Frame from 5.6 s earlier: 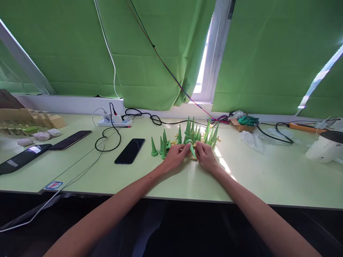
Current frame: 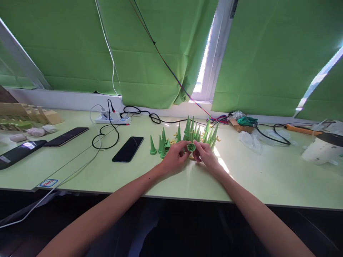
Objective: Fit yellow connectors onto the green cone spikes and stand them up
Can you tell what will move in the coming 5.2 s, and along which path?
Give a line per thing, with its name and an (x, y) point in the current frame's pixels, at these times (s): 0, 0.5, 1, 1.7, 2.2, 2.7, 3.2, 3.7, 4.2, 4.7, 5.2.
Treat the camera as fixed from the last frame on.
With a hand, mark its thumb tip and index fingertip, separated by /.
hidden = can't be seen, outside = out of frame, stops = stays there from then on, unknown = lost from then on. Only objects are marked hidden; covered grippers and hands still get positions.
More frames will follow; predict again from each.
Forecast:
left hand: (189, 151)/(194, 146) (187, 151)/(193, 144) (188, 141)/(186, 156) (194, 149)/(188, 154) (192, 151)/(195, 148) (189, 145)/(187, 145) (191, 146)/(187, 158) (193, 148)/(189, 156) (195, 152)/(189, 153) (192, 152)/(193, 147) (189, 143)/(189, 157)
right hand: (193, 141)/(195, 154) (194, 140)/(198, 156) (196, 139)/(198, 152) (194, 141)/(197, 153) (194, 140)/(199, 156) (200, 137)/(201, 152) (196, 139)/(198, 153) stops

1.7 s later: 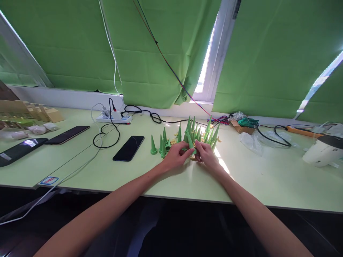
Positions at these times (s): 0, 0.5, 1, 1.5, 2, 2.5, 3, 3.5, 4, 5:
left hand: (194, 149)/(189, 154) (192, 151)/(195, 148) (189, 145)/(188, 145) (192, 146)/(188, 158) (194, 148)/(189, 156) (195, 152)/(189, 153) (193, 152)/(193, 147) (190, 143)/(190, 157) (191, 146)/(188, 156) (192, 149)/(191, 145)

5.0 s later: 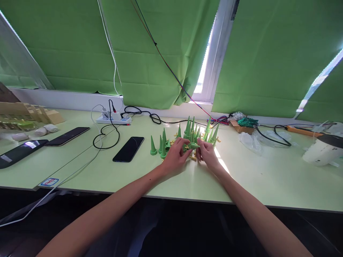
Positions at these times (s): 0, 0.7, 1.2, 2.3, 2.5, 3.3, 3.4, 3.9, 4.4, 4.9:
left hand: (192, 150)/(191, 146) (193, 145)/(186, 156) (195, 151)/(190, 152) (188, 141)/(188, 157) (190, 143)/(187, 157) (196, 154)/(194, 152) (195, 154)/(195, 151) (194, 153)/(195, 152) (193, 146)/(190, 155) (193, 146)/(190, 157)

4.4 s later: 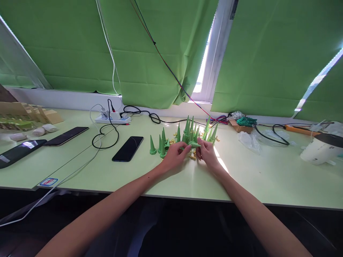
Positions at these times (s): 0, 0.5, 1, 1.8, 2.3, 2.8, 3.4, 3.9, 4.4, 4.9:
left hand: (192, 146)/(189, 154) (192, 145)/(189, 156) (195, 150)/(188, 154) (195, 153)/(193, 148) (192, 147)/(191, 154) (190, 144)/(187, 157) (194, 152)/(191, 155) (190, 153)/(195, 148) (192, 151)/(194, 151) (190, 153)/(190, 157)
right hand: (197, 137)/(200, 152) (195, 140)/(196, 153) (195, 140)/(198, 153) (194, 140)/(200, 157) (198, 138)/(197, 152) (196, 140)/(197, 153) (194, 140)/(199, 154) (194, 140)/(199, 158) (193, 142)/(199, 158) (191, 143)/(198, 157)

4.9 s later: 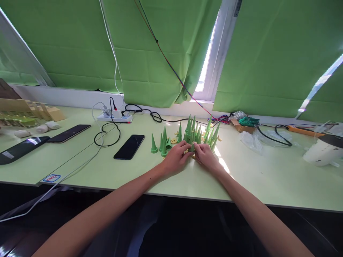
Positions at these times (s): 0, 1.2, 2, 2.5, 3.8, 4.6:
left hand: (192, 152)/(191, 156) (195, 150)/(189, 156) (194, 145)/(189, 151) (188, 140)/(190, 151) (189, 143)/(189, 155) (190, 143)/(189, 154)
right hand: (192, 142)/(199, 156) (192, 143)/(197, 155) (192, 142)/(198, 154) (188, 149)/(198, 157) (186, 155)/(191, 162) (186, 156)/(195, 161)

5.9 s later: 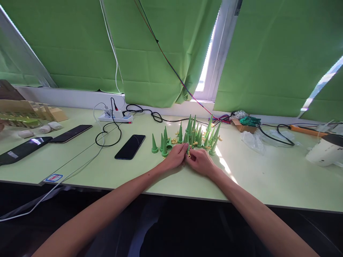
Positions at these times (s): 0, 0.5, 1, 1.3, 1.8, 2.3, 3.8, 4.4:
small yellow connector: (189, 156) (189, 156) (189, 148) (196, 143) (196, 148) (195, 149) (194, 145) (193, 145)
left hand: (191, 143)/(189, 156) (191, 143)/(188, 155) (189, 140)/(185, 148) (193, 146)/(188, 150) (194, 148)/(190, 151) (192, 148)/(189, 148) (192, 149)/(195, 149) (192, 149)/(194, 149)
right hand: (188, 156)/(195, 162) (187, 156)/(195, 161) (189, 149)/(199, 156) (196, 143)/(201, 150) (196, 148)/(198, 151) (196, 150)/(197, 152) (195, 141)/(196, 145) (194, 142)/(195, 145)

